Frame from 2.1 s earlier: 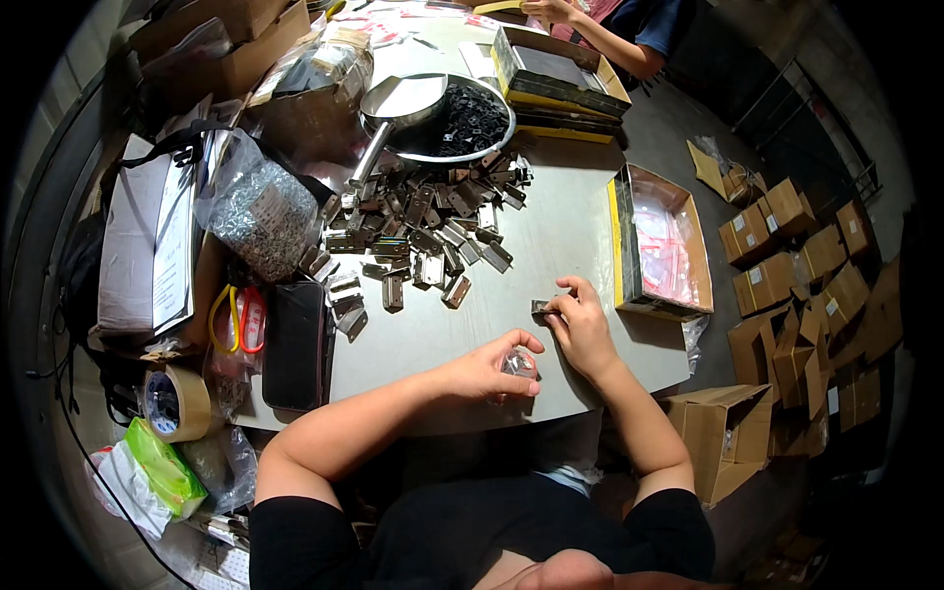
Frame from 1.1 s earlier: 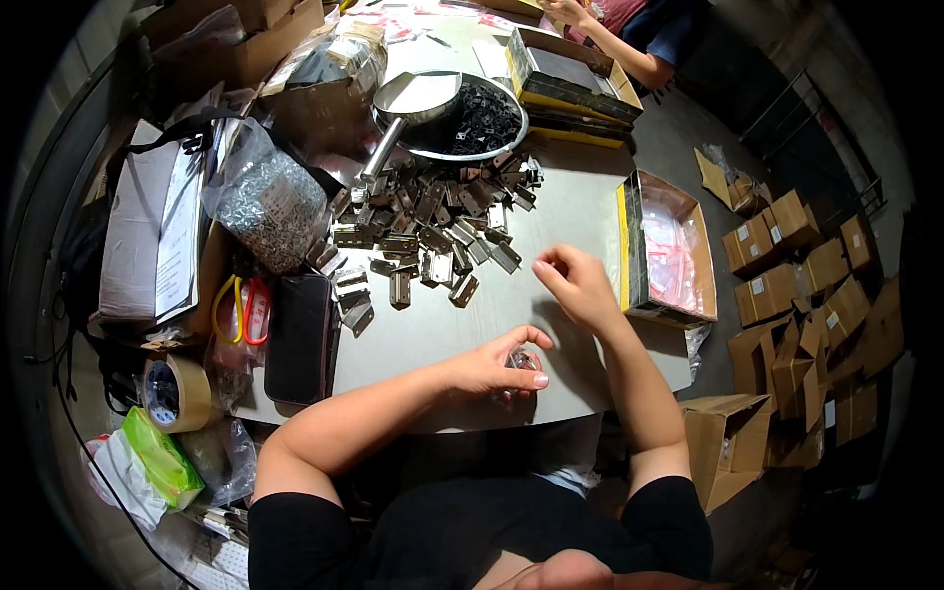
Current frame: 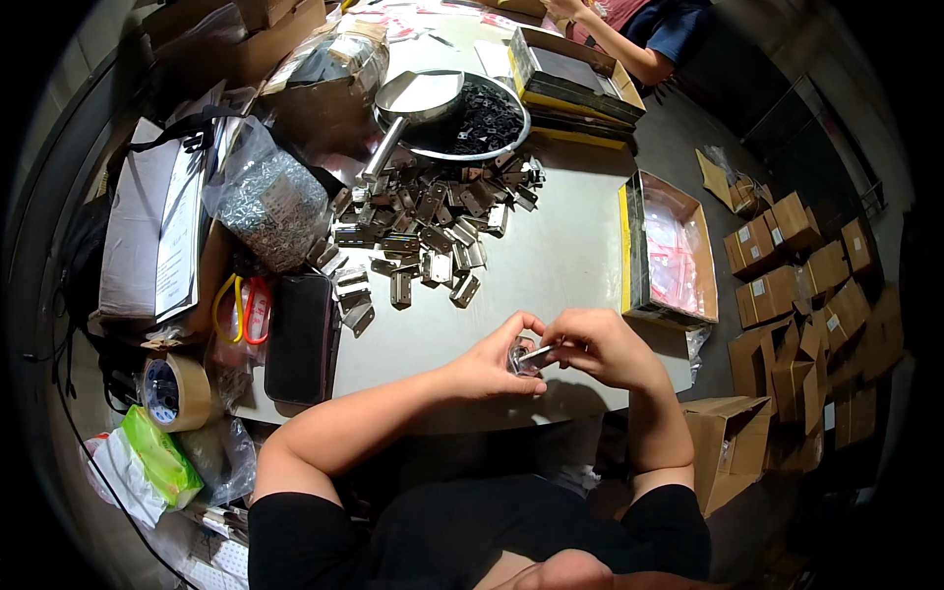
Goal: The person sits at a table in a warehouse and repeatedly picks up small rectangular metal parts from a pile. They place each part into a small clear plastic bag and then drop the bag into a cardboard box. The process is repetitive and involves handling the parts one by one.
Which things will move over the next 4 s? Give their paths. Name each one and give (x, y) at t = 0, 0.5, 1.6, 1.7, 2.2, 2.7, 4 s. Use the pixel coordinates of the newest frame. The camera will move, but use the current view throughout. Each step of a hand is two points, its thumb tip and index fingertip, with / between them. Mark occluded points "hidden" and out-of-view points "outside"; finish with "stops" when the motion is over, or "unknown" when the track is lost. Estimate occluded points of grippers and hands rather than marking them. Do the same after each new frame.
small clear plastic bag: (522, 360) (520, 350) (536, 334) (536, 346) (525, 356) (530, 341) (761, 408)
left hand: (543, 390)/(546, 333) (546, 369)/(545, 329) (531, 344)/(533, 314) (530, 342)/(533, 315) (529, 339)/(530, 332) (531, 343)/(534, 331) (530, 352)/(520, 341)
right hand: (551, 355)/(549, 343) (543, 377)/(538, 358) (555, 342)/(559, 334) (558, 346)/(563, 338) (541, 343)/(540, 336) (546, 345)/(551, 336) (759, 412)/(763, 422)

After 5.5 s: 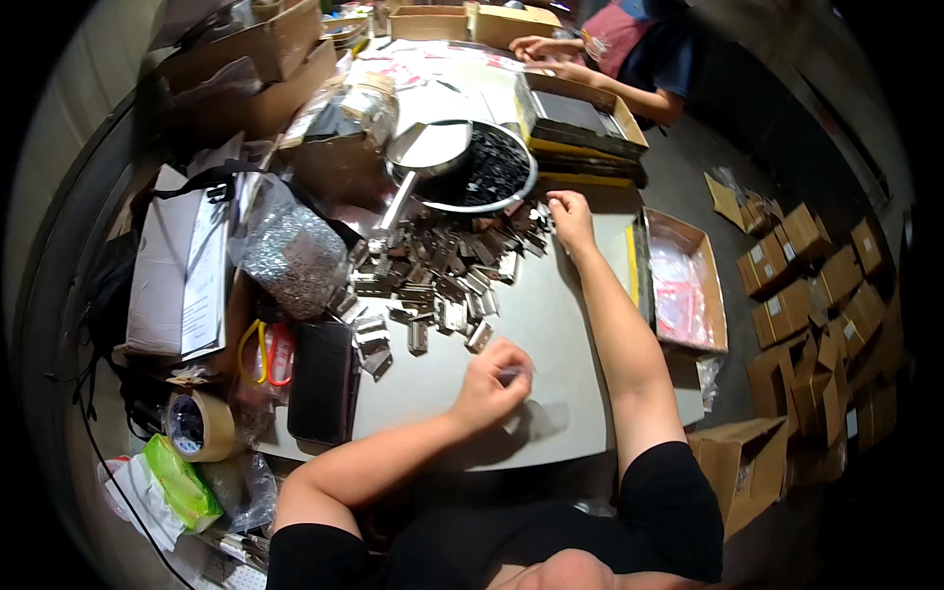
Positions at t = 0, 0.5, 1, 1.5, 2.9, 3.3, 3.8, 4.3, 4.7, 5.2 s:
small clear plastic bag: (534, 413) (546, 405) (559, 395) (552, 380) (529, 398) (527, 397) (531, 406) (532, 406) stops
left hand: (517, 370)/(519, 368) (537, 381)/(541, 373) (540, 387)/(553, 377) (530, 373)/(542, 361) (534, 400)/(531, 380) (536, 398)/(531, 381) (535, 409)/(537, 388) (543, 426)/(547, 402) (549, 446)/(549, 435) (554, 433)/(554, 417)
right hand: (547, 203)/(544, 199) (524, 231)/(526, 228) (569, 394)/(569, 349) (567, 414)/(585, 381) (554, 415)/(562, 392) (592, 413)/(596, 402) (553, 405)/(574, 393) (570, 404)/(571, 394) (558, 431)/(540, 421) (552, 341)/(556, 334)

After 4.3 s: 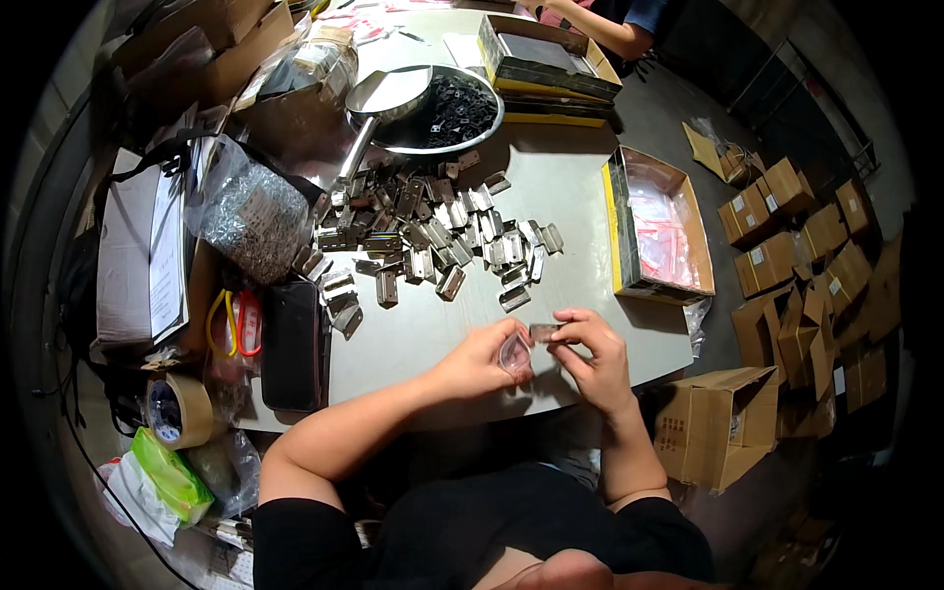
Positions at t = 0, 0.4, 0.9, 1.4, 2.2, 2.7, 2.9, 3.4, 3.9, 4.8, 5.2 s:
small metal hinge: (544, 333) (522, 359) hidden hidden hidden hidden hidden hidden hidden hidden hidden
small metal hinge: (537, 264) (537, 264) (537, 264) (537, 264) (537, 264) (534, 251) (537, 257) (519, 350) hidden hidden hidden
small metal hinge: (552, 237) (552, 237) (552, 237) (552, 237) (552, 237) (552, 237) (552, 237) (552, 237) (555, 242) (531, 336) (517, 347)
left hand: (527, 375)/(530, 349) (534, 397)/(534, 385) (539, 382)/(539, 365) (534, 361)/(534, 341) (539, 377)/(539, 352) (537, 377)/(538, 352) (536, 376)/(537, 350) (535, 392)/(544, 356) (540, 370)/(543, 349) (534, 377)/(537, 350) (534, 389)/(546, 345)
right hand: (554, 350)/(555, 339) (543, 379)/(523, 370) (532, 284)/(535, 277) (533, 281)/(531, 271) (556, 268)/(566, 267) (537, 254)/(553, 254) (544, 270)/(556, 263) (546, 368)/(537, 357) (553, 242)/(568, 241) (554, 342)/(550, 329) (536, 362)/(531, 354)

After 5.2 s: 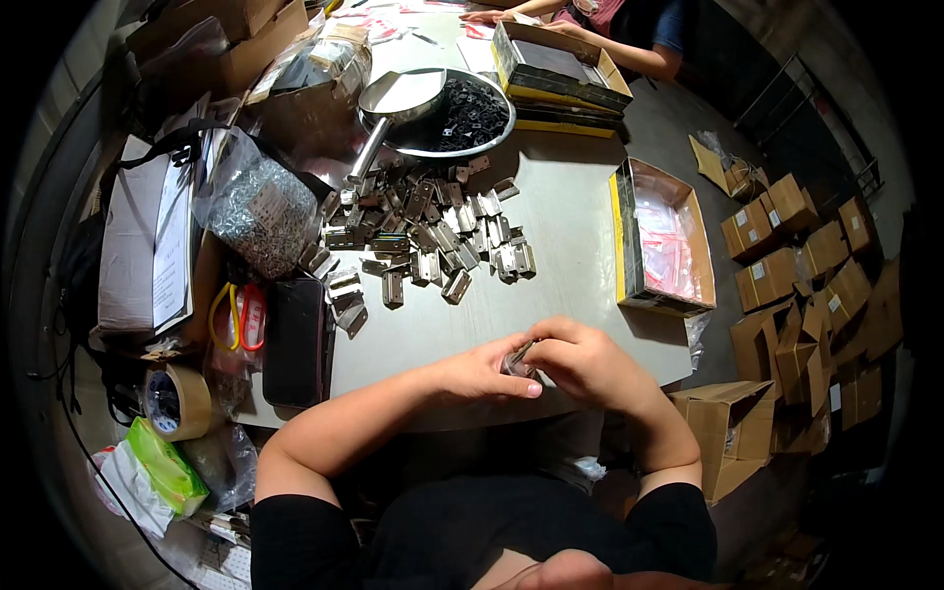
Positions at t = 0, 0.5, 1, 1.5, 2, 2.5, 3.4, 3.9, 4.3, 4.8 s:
small clear plastic bag: (516, 363) (511, 353) (512, 332) (516, 334) (673, 386) hidden hidden hidden hidden hidden
small clear plastic bag: hidden hidden hidden hidden hidden hidden (531, 346) (507, 330) (510, 337) (522, 341)
clear zip bag with red stripe: hidden hidden hidden hidden hidden hidden hidden (525, 348) (679, 244) hidden
left hand: (535, 395)/(548, 352) (539, 384)/(542, 316) (523, 342)/(520, 314) (506, 321)/(506, 326) (504, 334)/(501, 322) (510, 331)/(506, 314) (527, 350)/(531, 317) (488, 299)/(492, 302) (515, 323)/(510, 323) (520, 350)/(522, 318)
right hand: (538, 368)/(534, 360) (529, 374)/(530, 363) (533, 346)/(540, 334) (523, 333)/(531, 324) (698, 385)/(700, 393) (684, 251)/(683, 242) (553, 341)/(552, 318) (537, 356)/(539, 311) (682, 252)/(692, 236) (526, 381)/(526, 349)

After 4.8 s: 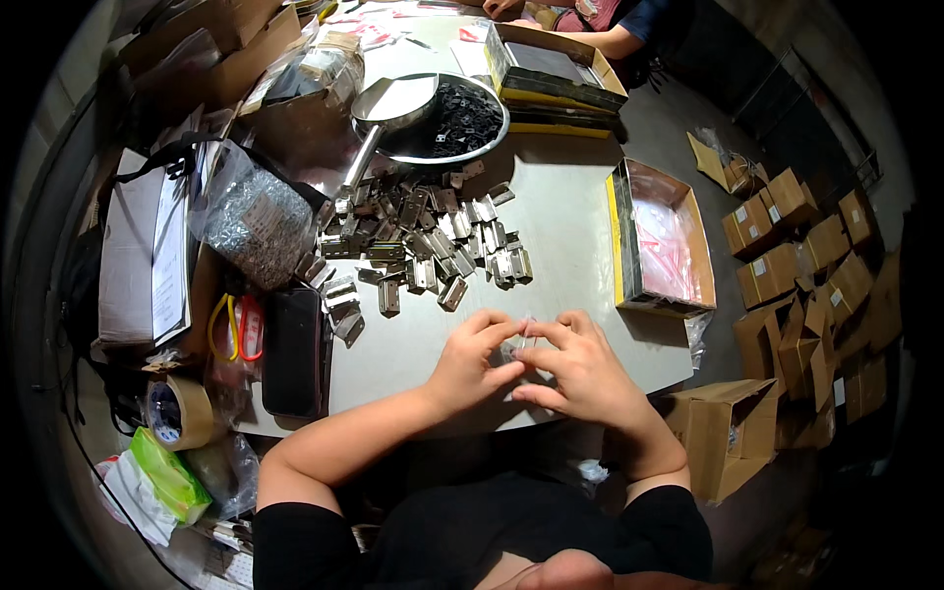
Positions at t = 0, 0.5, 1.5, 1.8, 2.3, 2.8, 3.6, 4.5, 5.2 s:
small metal hinge: (521, 265) (526, 264) (536, 280) (514, 350) hidden hidden hidden hidden hidden
small metal hinge: (503, 267) (503, 267) (503, 267) (503, 267) (515, 260) (531, 250) (518, 335) hidden hidden
left hand: (517, 356)/(519, 324) (530, 359)/(516, 314) (537, 370)/(524, 317) (537, 384)/(531, 331) (537, 373)/(539, 346) (537, 368)/(536, 342) (534, 371)/(528, 327) (544, 380)/(540, 338) (543, 382)/(541, 340)
right hand: (524, 387)/(524, 355) (533, 274)/(524, 251) (545, 274)/(541, 266) (529, 349)/(524, 339) (528, 268)/(522, 251) (540, 253)/(537, 242) (541, 326)/(545, 321) (509, 277)/(504, 263) (525, 268)/(523, 256)

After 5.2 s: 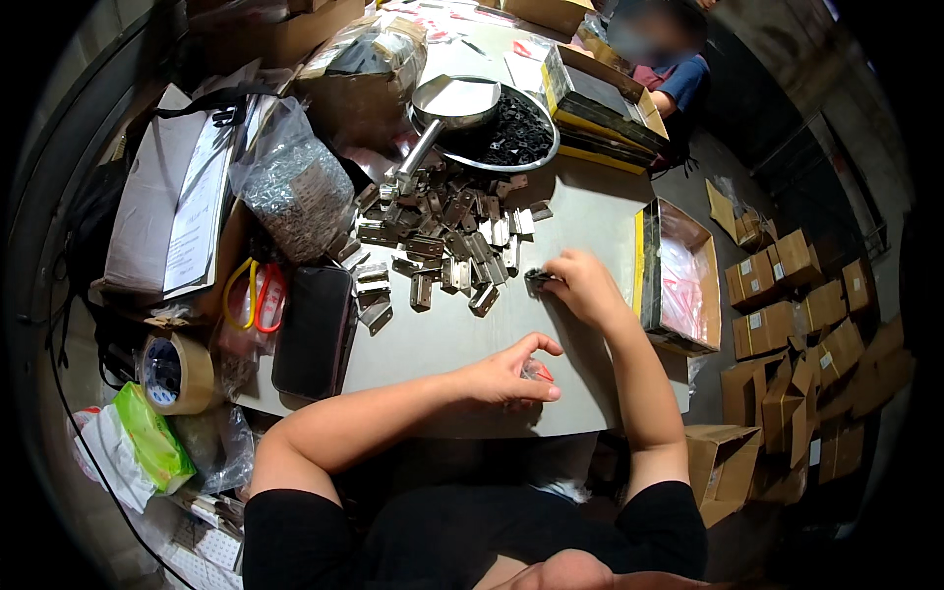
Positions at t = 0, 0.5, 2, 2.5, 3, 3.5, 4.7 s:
small clear plastic bag: (534, 372) (534, 373) (538, 405) (537, 403) (537, 392) (525, 368) (541, 341)
small metal hinge: (484, 299) (484, 299) (484, 298) (503, 267) (513, 295) (536, 361) hidden
left hand: (559, 396)/(559, 357) (561, 397)/(559, 357) (552, 429)/(562, 401) (551, 435)/(561, 411) (553, 418)/(564, 388) (557, 387)/(559, 358) (545, 376)/(544, 301)
right hand: (550, 285)/(550, 274) (554, 292)/(560, 279) (495, 315)/(503, 286) (497, 262)/(508, 261) (525, 289)/(532, 286) (553, 370)/(550, 357) (556, 362)/(561, 349)

